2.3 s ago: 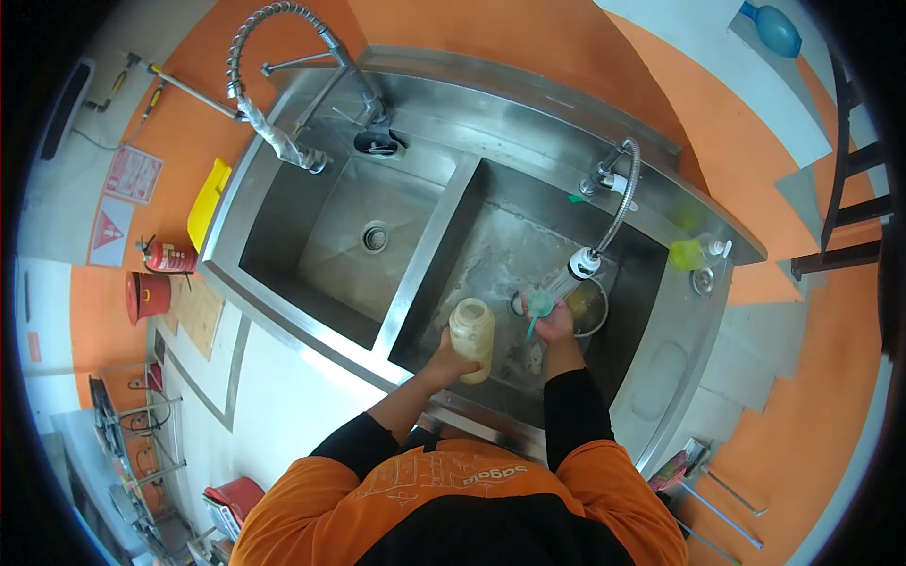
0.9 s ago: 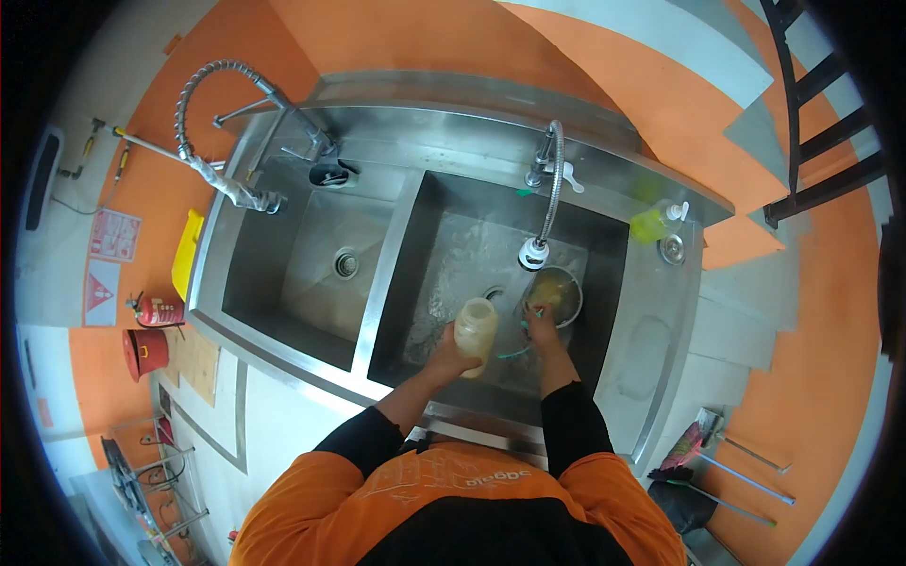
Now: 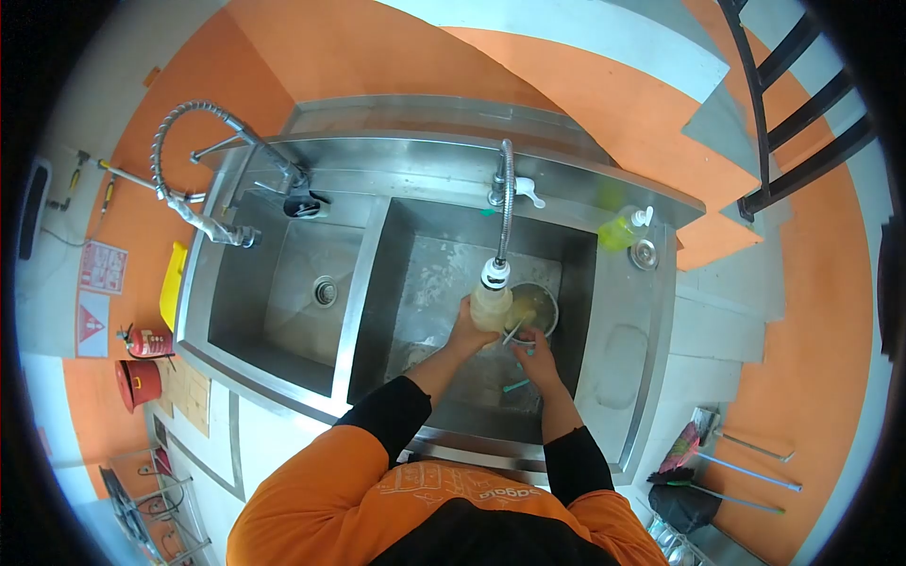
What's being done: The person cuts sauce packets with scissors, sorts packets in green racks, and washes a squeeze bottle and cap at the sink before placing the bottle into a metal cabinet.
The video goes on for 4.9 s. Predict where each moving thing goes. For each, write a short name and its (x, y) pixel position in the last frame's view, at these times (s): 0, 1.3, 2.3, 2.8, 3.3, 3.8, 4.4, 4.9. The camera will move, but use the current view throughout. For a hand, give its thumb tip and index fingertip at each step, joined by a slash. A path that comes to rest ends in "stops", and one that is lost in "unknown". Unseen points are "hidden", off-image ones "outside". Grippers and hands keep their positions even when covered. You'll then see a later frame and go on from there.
translucent yellowish squeeze bottle: (490, 310) (483, 344) (480, 321) (496, 330) (508, 325) (490, 321) (485, 315) (486, 308)
green bottle cap with tether: (521, 382) (505, 375) (497, 350) (523, 350) (524, 353) (501, 357) (492, 350) (496, 350)
left hand: (501, 334)/(478, 295) (474, 356)/(475, 322) (462, 313)/(459, 306) (487, 312)/(490, 311) (489, 299)/(487, 300) (478, 304)/(488, 308) (481, 326)/(471, 297) (498, 332)/(473, 291)
right hand: (514, 346)/(526, 329) (481, 343)/(495, 320) (480, 311)/(496, 287) (536, 308)/(513, 318) (547, 318)/(521, 321) (485, 323)/(505, 294) (477, 328)/(499, 294) (478, 318)/(499, 285)

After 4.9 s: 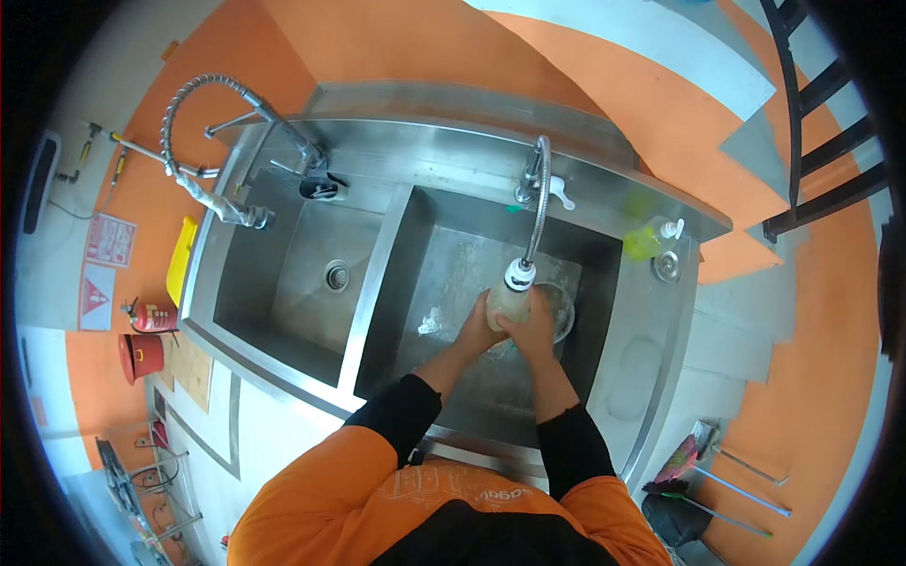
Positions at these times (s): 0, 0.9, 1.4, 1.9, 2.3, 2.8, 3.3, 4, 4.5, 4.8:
translucent yellowish squeeze bottle: (505, 308) (483, 356) (445, 347) (434, 342) (450, 339) (495, 330) (500, 318) (501, 315) (507, 312) (512, 302)
green bottle cap with tether: (512, 352) (518, 351) (496, 332) (495, 327) (499, 341) (529, 367) (524, 373) (527, 377) (529, 384) (524, 387)
left hand: (515, 333)/(493, 289) (484, 333)/(493, 350) (436, 318)/(465, 336) (423, 315)/(456, 333) (436, 316)/(466, 332) (500, 349)/(484, 311) (507, 343)/(489, 305) (509, 337)/(487, 300) (514, 335)/(497, 297) (523, 322)/(501, 279)
right hand: (497, 319)/(521, 286) (514, 316)/(508, 321) (500, 310)/(495, 308) (511, 315)/(498, 309) (504, 324)/(492, 328) (528, 343)/(524, 347) (523, 345)/(525, 343) (529, 351)/(532, 351) (528, 359)/(531, 360) (523, 362)/(526, 364)

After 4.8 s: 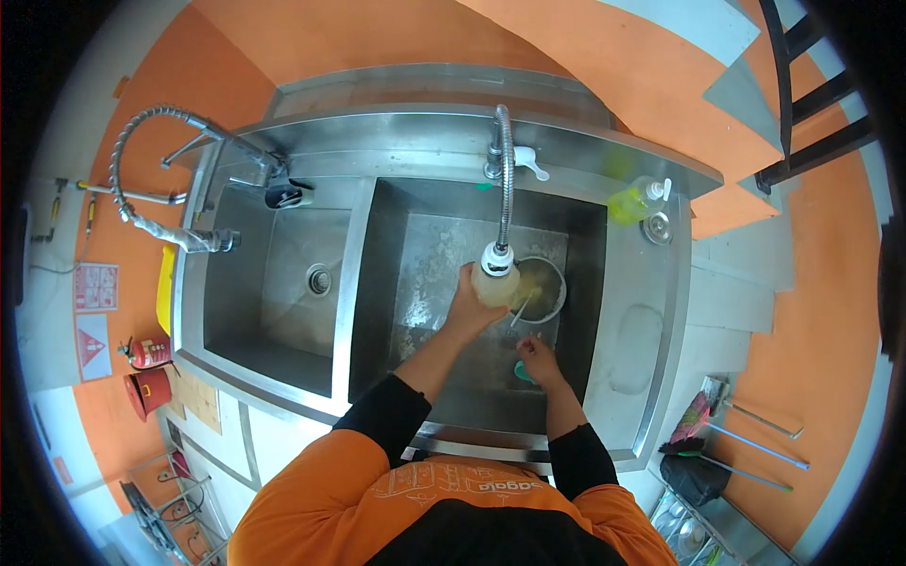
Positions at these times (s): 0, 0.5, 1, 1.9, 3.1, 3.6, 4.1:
translucent yellowish squeeze bottle: (494, 287) (488, 288) (491, 306) (429, 341) (483, 318) (489, 294) (492, 290)
green bottle cap with tether: (521, 371) (521, 375) (522, 377) (493, 330) (532, 361) (523, 370) (522, 370)
left hand: (509, 306)/(479, 265) (501, 310)/(475, 265) (505, 321)/(489, 274) (420, 313)/(444, 327) (488, 337)/(475, 301) (500, 314)/(483, 274) (504, 309)/(485, 270)
right hand: (517, 345)/(520, 346) (518, 350)/(519, 350) (519, 353)/(520, 354) (501, 312)/(490, 317) (538, 344)/(527, 342) (529, 356)/(518, 351) (528, 356)/(516, 352)

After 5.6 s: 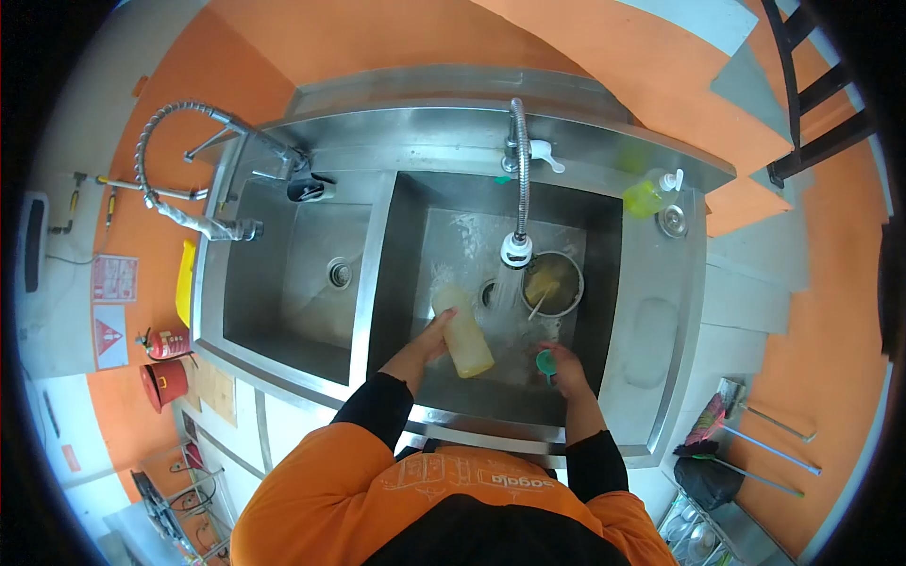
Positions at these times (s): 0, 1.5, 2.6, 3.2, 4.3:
translucent yellowish squeeze bottle: (462, 333) (438, 341) (411, 385) (474, 448) outside
green bottle cap with tether: (545, 362) (565, 190) (521, 358) (599, 528) outside
left hand: (456, 308)/(467, 316) (431, 320)/(459, 326) (423, 345)/(441, 356) (484, 467)/(513, 410) outside
right hand: (552, 348)/(540, 344) (560, 166)/(552, 171) (528, 378)/(531, 346) (580, 534)/(615, 522) outside

